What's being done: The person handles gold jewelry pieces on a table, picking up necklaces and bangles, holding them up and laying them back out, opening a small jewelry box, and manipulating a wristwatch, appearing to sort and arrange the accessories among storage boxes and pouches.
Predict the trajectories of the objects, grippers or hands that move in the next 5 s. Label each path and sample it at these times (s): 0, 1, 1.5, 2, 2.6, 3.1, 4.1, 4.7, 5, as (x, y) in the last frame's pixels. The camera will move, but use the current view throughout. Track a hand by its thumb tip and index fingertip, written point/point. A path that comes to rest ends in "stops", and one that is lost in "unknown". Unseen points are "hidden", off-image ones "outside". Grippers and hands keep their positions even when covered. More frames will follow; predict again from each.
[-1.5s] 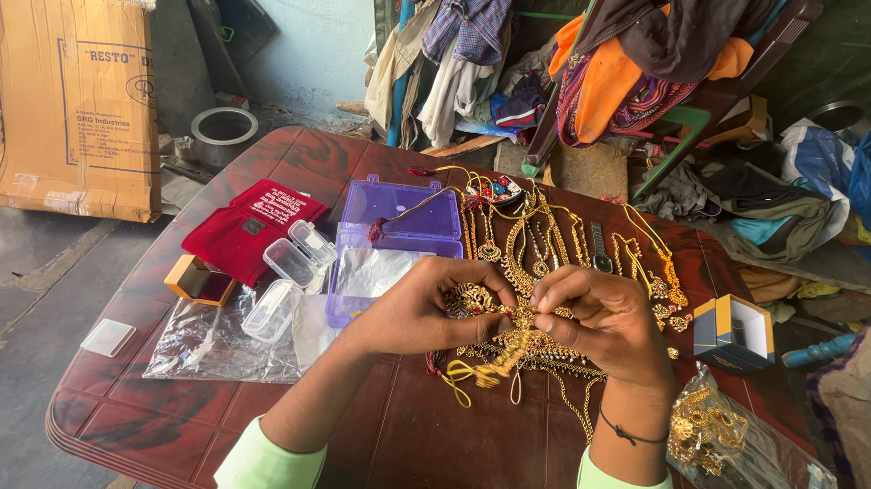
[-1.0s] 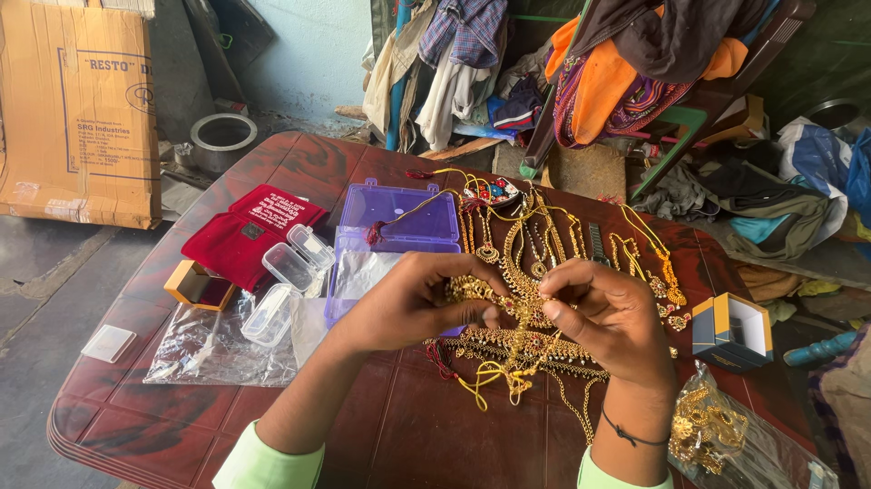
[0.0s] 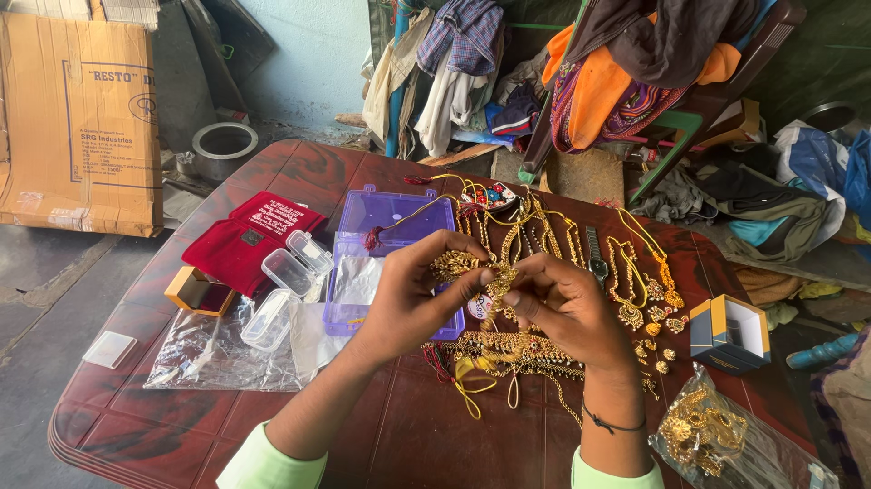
long gold pendant necklace with yellow cord: (495, 283) (487, 286) (478, 286) (476, 272) (477, 284) (467, 272) (501, 255) (520, 266) (561, 307)
left hand: (488, 275)/(483, 257) (482, 268)/(472, 254) (479, 267)/(471, 241) (467, 252)/(464, 239) (472, 254)/(463, 243) (410, 220)/(402, 200) (390, 208)/(384, 195) (413, 233)/(401, 216) (452, 307)/(458, 287)
right hand: (510, 300)/(508, 283) (505, 290)/(487, 278) (498, 302)/(485, 289) (508, 289)/(508, 280) (489, 310)/(490, 307) (540, 313)/(522, 309) (625, 264)/(620, 262) (629, 275)/(632, 255) (658, 314)/(659, 278)

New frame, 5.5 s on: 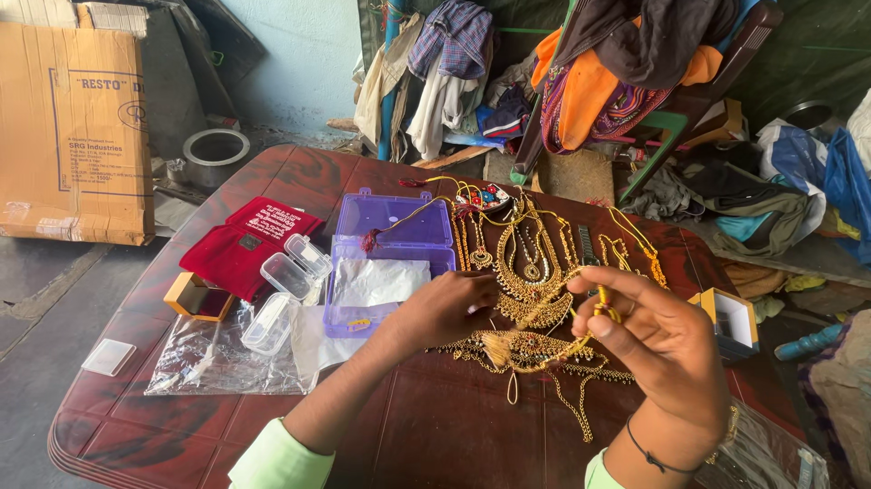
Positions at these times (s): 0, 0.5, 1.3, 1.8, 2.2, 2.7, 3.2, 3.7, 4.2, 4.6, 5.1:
long gold pendant necklace with yellow cord: (544, 353) (576, 338) (595, 328) (558, 310) (550, 306) (524, 298) (551, 318) (586, 317) (590, 363) (582, 367) (526, 371)
left hand: (494, 318)/(490, 306) (547, 352)/(553, 335) (562, 332)/(562, 329) (523, 306)/(527, 281) (511, 307)/(519, 281) (501, 275)/(501, 269) (520, 303)/(520, 309) (524, 361)/(532, 348) (509, 380)/(523, 334) (516, 417)/(525, 416) (471, 422)/(461, 409)
right hand: (597, 323)/(588, 273) (621, 304)/(632, 243) (618, 283)/(657, 218) (551, 306)/(561, 259) (522, 306)/(528, 287) (519, 280)/(524, 266) (567, 280)/(564, 266) (624, 273)/(619, 259) (628, 326)/(616, 309) (632, 313)/(626, 292) (562, 273)/(553, 264)

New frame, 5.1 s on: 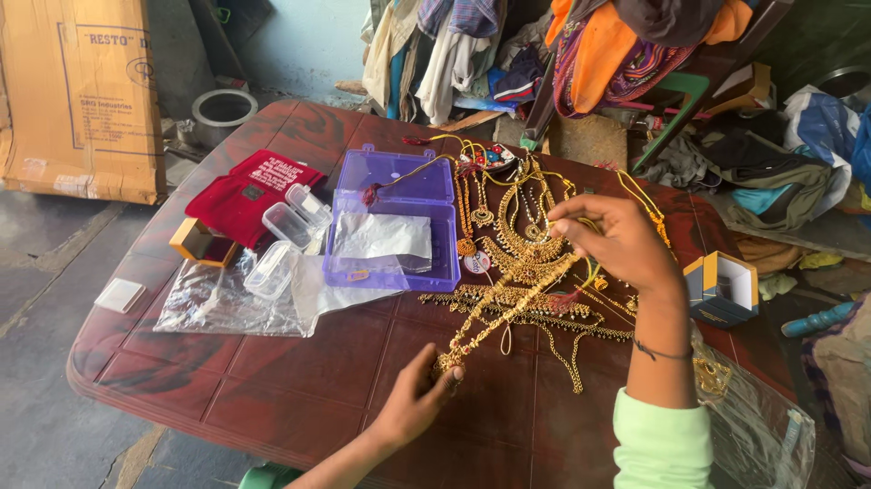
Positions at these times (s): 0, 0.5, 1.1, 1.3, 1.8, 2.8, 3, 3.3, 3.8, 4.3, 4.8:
long gold pendant necklace with yellow cord: (506, 302) (481, 304) (471, 303) (471, 306) (468, 318) stops
whitish plastic pouch: (382, 238) (382, 238) (382, 238) (382, 238) (396, 235) (388, 223) (397, 222) (396, 216) (401, 226) (396, 231) (385, 238)
small gold earring: hidden hidden hidden hidden hidden hidden hidden hidden hidden (413, 249) (590, 279)
left hand: (464, 370)/(456, 359) (466, 373)/(471, 351) (469, 372)/(472, 348) (469, 375)/(473, 345) (392, 257)/(391, 230) (380, 218)/(383, 209) (374, 221)/(381, 211) (390, 232)/(396, 220) (379, 227)/(387, 216) (379, 231)/(384, 225) (365, 246)/(370, 241)
right hand: (560, 226)/(551, 218) (496, 217)/(494, 213) (466, 228)/(469, 222) (466, 230)/(472, 221) (435, 216)/(443, 208) (392, 248)/(383, 245) (386, 246)/(385, 244) (376, 256)/(386, 254) (391, 248)/(390, 248) (414, 252)/(406, 234) (592, 284)/(594, 270)

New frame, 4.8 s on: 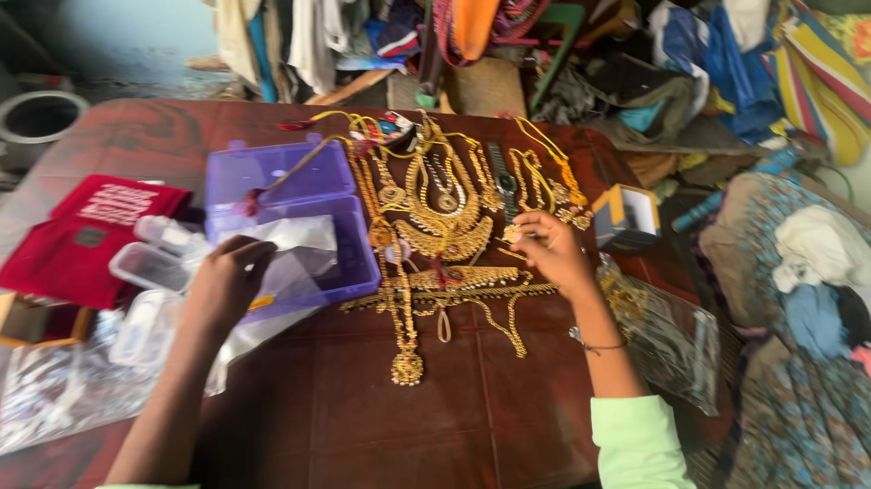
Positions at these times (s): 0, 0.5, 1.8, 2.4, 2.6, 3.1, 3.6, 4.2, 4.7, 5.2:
small gold earring: (513, 234) (542, 244) (582, 234) (588, 235) (584, 234) (592, 245) (598, 235) (597, 231) (586, 222) (579, 217)
right hand: (516, 238)/(515, 223) (541, 241)/(540, 235) (581, 231)/(583, 229) (585, 231)/(586, 232) (582, 231)/(586, 230) (589, 237)/(598, 243) (592, 231)/(599, 236) (591, 234)/(602, 231) (583, 226)/(594, 219) (586, 210)/(588, 211)

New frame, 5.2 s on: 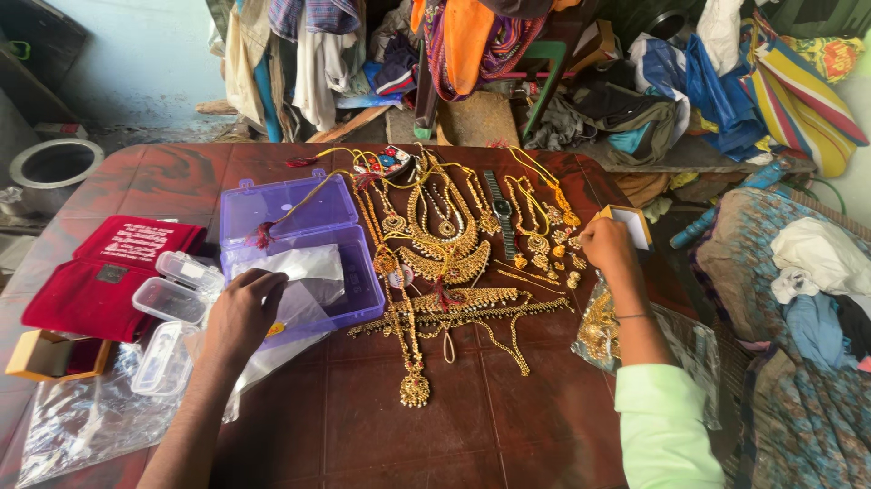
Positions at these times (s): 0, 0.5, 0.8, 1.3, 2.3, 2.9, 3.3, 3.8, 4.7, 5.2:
purple plastic storage box: (298, 255) (298, 255) (299, 250) (299, 231) (306, 246) (308, 249) (307, 247) (306, 242) (301, 252) (301, 252)
whitish plastic pouch: (298, 270) (265, 232) (192, 257) (295, 324) (281, 329) stops
small yellow jewelry box with red lining: (59, 356) (59, 356) (59, 356) (59, 356) (59, 356) (59, 356) (59, 356) (59, 356) (69, 337) (30, 327)
left hand: (281, 287)/(285, 280) (239, 251)/(229, 240) (147, 300)/(125, 287) (280, 369)/(282, 341) (207, 197)/(217, 175) (252, 245)/(256, 200) (242, 247)/(254, 207) (182, 228)/(182, 211) (77, 280)/(33, 283) outside
right hand: (579, 232)/(581, 233) (351, 306)/(354, 276) (324, 307)/(326, 299) (344, 264)/(348, 265) (328, 314)/(328, 306) (327, 318)/(327, 311) (326, 318)/(328, 308) (325, 319)/(328, 299) (355, 283)/(347, 254) (516, 238)/(514, 223)

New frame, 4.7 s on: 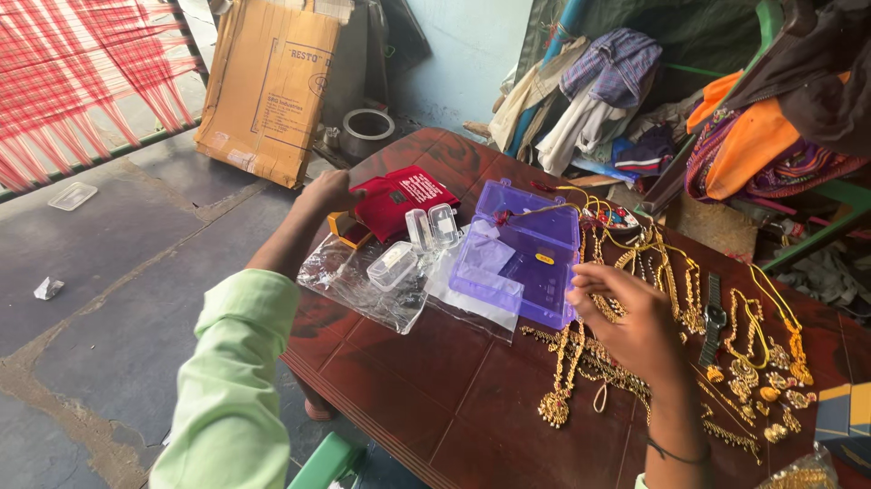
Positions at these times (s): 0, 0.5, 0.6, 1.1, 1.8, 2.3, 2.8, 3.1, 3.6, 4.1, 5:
small yellow jewelry box with red lining: (348, 228) (347, 210) (377, 216) (611, 454) (640, 429) (623, 428) (623, 433) (612, 438) (617, 439) (622, 437) (624, 437)
left hand: (373, 196)/(351, 186) (333, 186)/(324, 189) (365, 208)/(362, 191) (598, 445)/(615, 420) (601, 483)/(627, 402) (573, 463)/(612, 411) (558, 466)/(597, 412) (565, 468)/(604, 417) (572, 476)/(609, 422) (580, 475)/(615, 420) (581, 474)/(617, 424)
right hand: (569, 296)/(574, 271) (785, 332)/(787, 319) outside/(870, 347) (690, 401)/(688, 398) (631, 430)/(642, 414) (616, 435)/(635, 440) (628, 438)/(645, 450) (667, 437)/(661, 444) (647, 423)/(650, 436) (810, 443)/(820, 440) (739, 442)/(748, 426)

